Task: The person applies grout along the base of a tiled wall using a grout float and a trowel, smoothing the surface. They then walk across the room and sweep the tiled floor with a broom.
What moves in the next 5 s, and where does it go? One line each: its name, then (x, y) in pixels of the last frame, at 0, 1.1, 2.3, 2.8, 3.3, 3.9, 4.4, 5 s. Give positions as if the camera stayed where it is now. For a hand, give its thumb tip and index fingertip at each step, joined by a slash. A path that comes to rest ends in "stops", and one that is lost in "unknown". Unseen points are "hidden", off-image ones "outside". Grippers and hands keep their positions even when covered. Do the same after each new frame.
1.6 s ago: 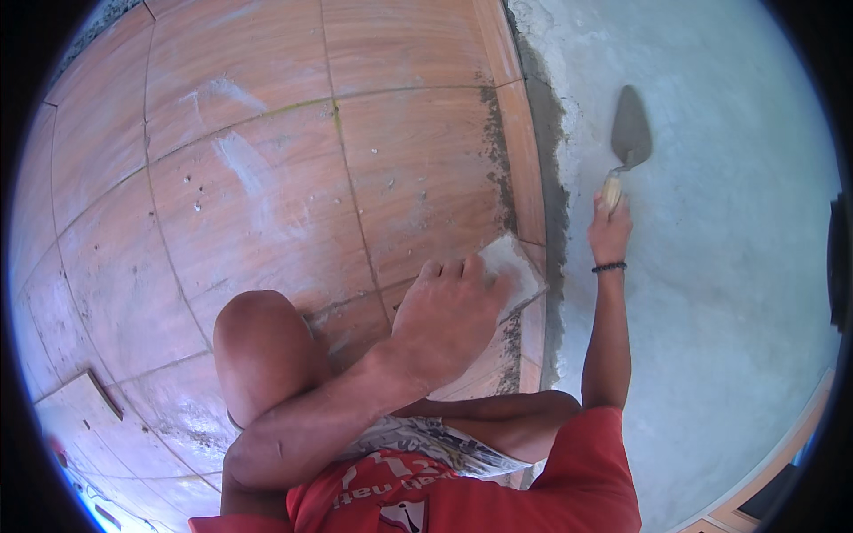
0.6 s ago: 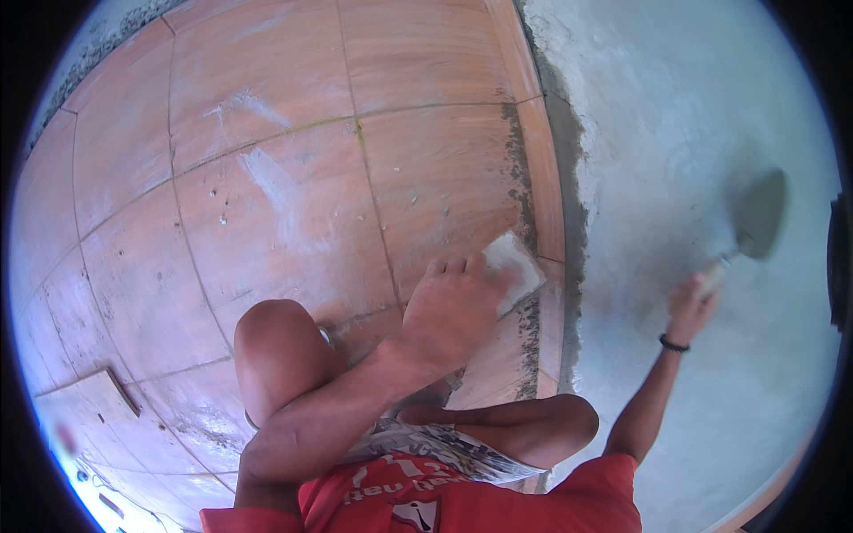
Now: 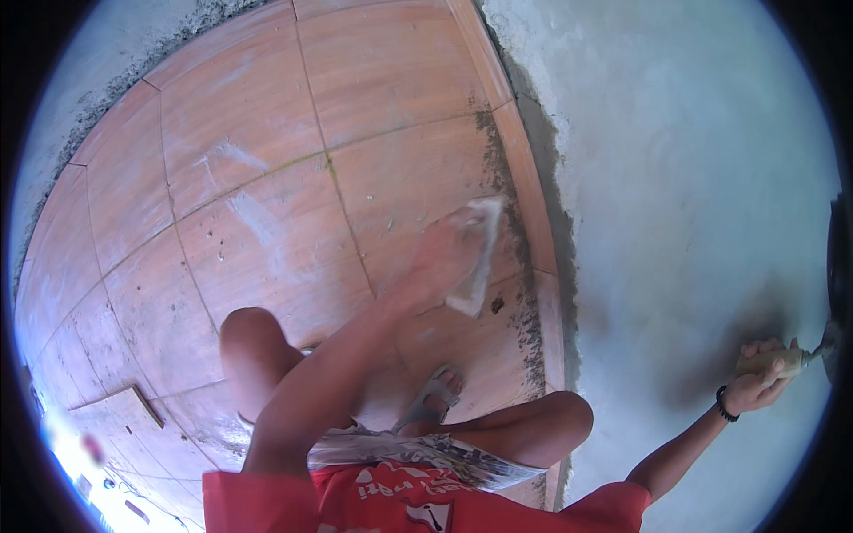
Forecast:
rectangular grout float: (477, 256) (564, 316) (542, 256) (518, 134) (533, 182) (546, 302) (562, 223) (548, 280)
left hand: (478, 233)/(484, 212) (565, 316)/(572, 291) (535, 230)/(543, 226) (500, 113)/(512, 111) (519, 159)/(529, 161) (544, 269)/(547, 262) (565, 217)/(554, 194) (552, 284)/(546, 257)
right hand: (781, 362)/(791, 337) (791, 359)/(799, 337) (789, 364)/(800, 347) (787, 380)/(800, 358) (788, 388)/(801, 361) (783, 386)/(795, 358) (779, 389)/(787, 360) (780, 381)/(790, 354)

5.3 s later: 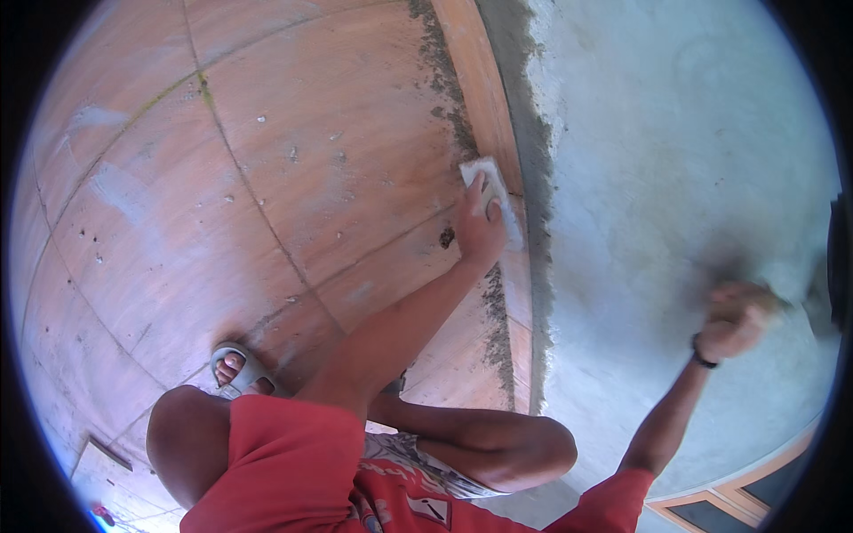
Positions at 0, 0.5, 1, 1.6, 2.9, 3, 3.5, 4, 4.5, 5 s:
pointed trowel with wooden handle: (804, 309) (584, 209) (581, 211) (567, 206) (639, 215) (598, 246) (619, 254) (631, 308) (575, 370) (532, 405)
rectangular grout float: (492, 204) (462, 204) (471, 210) (473, 214) (491, 215) (492, 217) (488, 219) (486, 216) (512, 115) (536, 323)
left hand: (495, 201)/(483, 173) (462, 201)/(450, 172) (472, 206)/(459, 174) (472, 211)/(462, 180) (491, 210)/(483, 178) (492, 213)/(483, 182) (490, 216)/(483, 186) (489, 213)/(481, 183) (510, 114)/(498, 82) (532, 329)/(535, 300)
right hand: (747, 308)/(745, 289) (558, 276)/(574, 262) (554, 270)/(570, 258) (545, 268)/(563, 256) (604, 291)/(618, 280) (595, 309)/(608, 296) (598, 328)/(611, 311) (603, 373)/(614, 358) (567, 419)/(574, 410) (520, 447)/(528, 442)

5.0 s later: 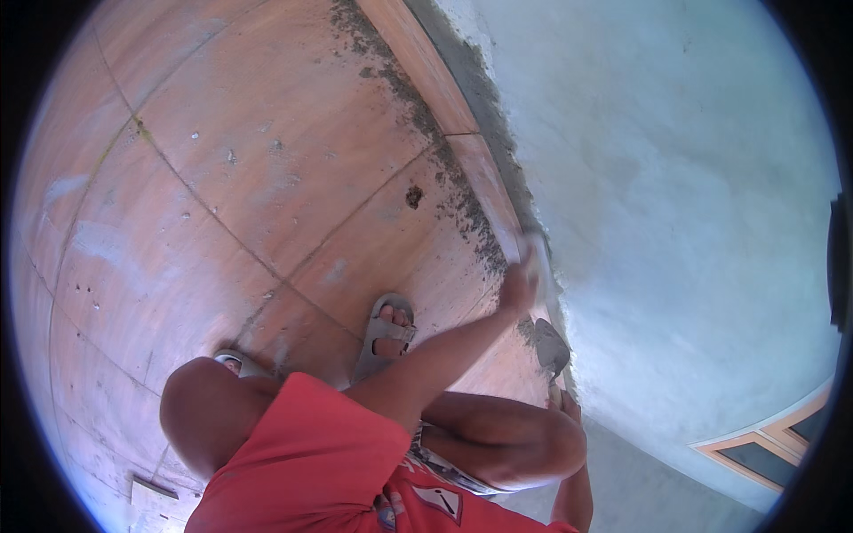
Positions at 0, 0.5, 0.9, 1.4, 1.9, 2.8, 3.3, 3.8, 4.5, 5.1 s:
pointed trowel with wooden handle: (553, 357) (658, 311) (619, 270) (715, 264) (588, 102) (572, 51) (495, 262) (480, 420) hidden hidden
rectangular grout float: (536, 268) (486, 264) (464, 248) (472, 243) (482, 213) (446, 107) (118, 372) outside (539, 513) outside
left hand: (533, 275)/(529, 244) (483, 259)/(473, 237) (456, 243)/(449, 218) (464, 241)/(457, 215) (472, 211)/(446, 187) (431, 94)/(410, 85) (120, 374)/(124, 374) outside (539, 520)/(537, 510) outside
right hand: (547, 405)/(556, 397) (623, 368)/(636, 351) (613, 336)/(624, 317) (656, 328)/(661, 316) (617, 189)/(624, 178) (558, 168)/(561, 146) (577, 322)/(560, 283) outside unknown

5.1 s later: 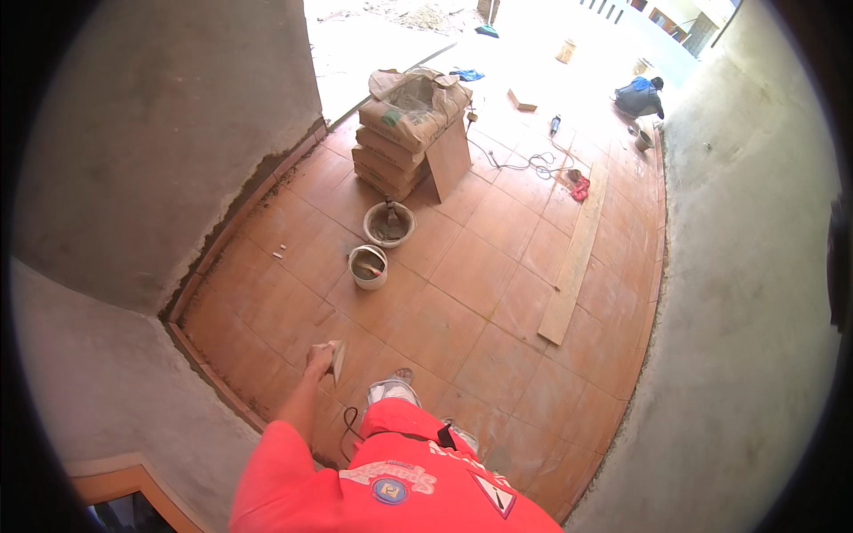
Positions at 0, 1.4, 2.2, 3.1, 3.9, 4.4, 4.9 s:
pointed trowel with wooden handle: hidden (517, 251) (518, 244) (570, 247) (578, 189) (578, 152) (577, 124)
rectangular grout float: (336, 360) (357, 353) (373, 290) (422, 208) (474, 121) (511, 98) (502, 76)
left hand: (332, 346)/(331, 351) (344, 355)/(348, 353) (365, 290)/(365, 291) (418, 207)/(411, 210) (473, 116)/(469, 120) (507, 94)/(506, 98) (496, 74)/(496, 76)
right hand: (502, 466)/(501, 471) (531, 274)/(535, 278) (533, 257)/(538, 262) (573, 257)/(576, 263) (580, 199)/(582, 205) (594, 183)/(596, 189) (584, 127)/(586, 131)

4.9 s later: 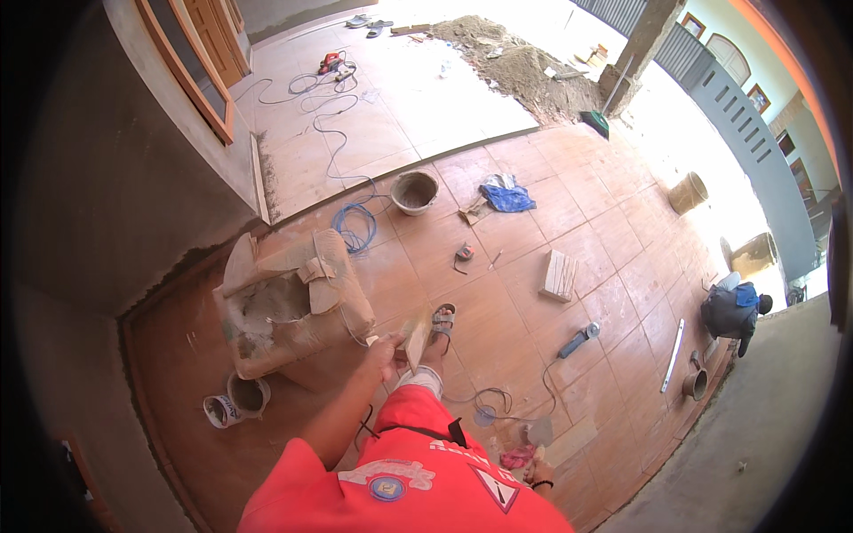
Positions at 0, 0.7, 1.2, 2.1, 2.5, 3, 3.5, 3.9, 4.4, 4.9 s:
pointed trowel with wooden handle: (538, 437) (556, 266) (478, 196) (420, 189) (425, 193) stops
rectangular grout float: (417, 340) (397, 225) (392, 242) (352, 262) (355, 245) (384, 142) (474, 123) (499, 136) (553, 74) hidden
left hand: (403, 334)/(407, 334) (384, 226)/(386, 229) (379, 249)/(382, 247) (345, 259)/(342, 270) (341, 239)/(341, 245) (379, 138)/(376, 142) (470, 116)/(466, 120) (499, 125)/(496, 129) (551, 70)/(546, 72) (568, 115)/(565, 119)
right hand: (537, 454)/(535, 460) (566, 282)/(568, 290) (492, 202)/(494, 208) (427, 195)/(427, 200) (444, 209)/(443, 213) (563, 231)/(565, 235) (604, 168)/(603, 169) (610, 207)/(608, 207) (639, 158)/(638, 155) (658, 155)/(654, 156)

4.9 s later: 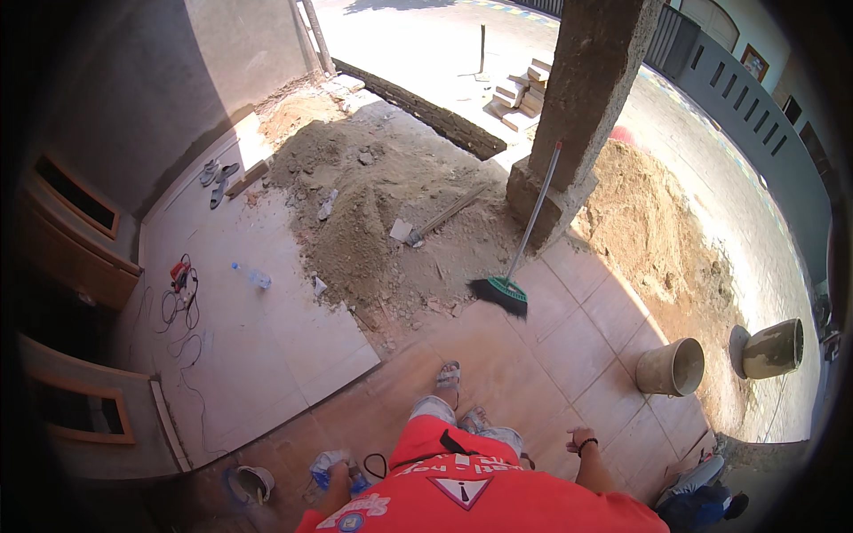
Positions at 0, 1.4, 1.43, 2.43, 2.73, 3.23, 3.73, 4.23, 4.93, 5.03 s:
rectangular grout float: hidden (496, 499) (495, 497) (548, 498) (555, 501) (524, 500) (487, 515) outside outside outside
green broom with black bristles and long handle: (526, 237) (535, 250) (538, 252) (499, 296) (470, 329) (403, 371) (328, 466) (299, 513) outside outside
left hand: (348, 456)/(347, 457) (491, 509)/(484, 512) (492, 506)/(483, 508) (549, 506)/(548, 503) (558, 508)/(556, 506) (530, 506)/(530, 504) (492, 519)/(494, 516) outside outside outside
right hand: (577, 432)/(568, 433) (553, 220)/(554, 219) (554, 226)/(554, 225) (550, 291)/(554, 292) (522, 324)/(529, 323) (431, 341)/(426, 337) (315, 446)/(317, 442) (283, 510)/(286, 508) outside outside

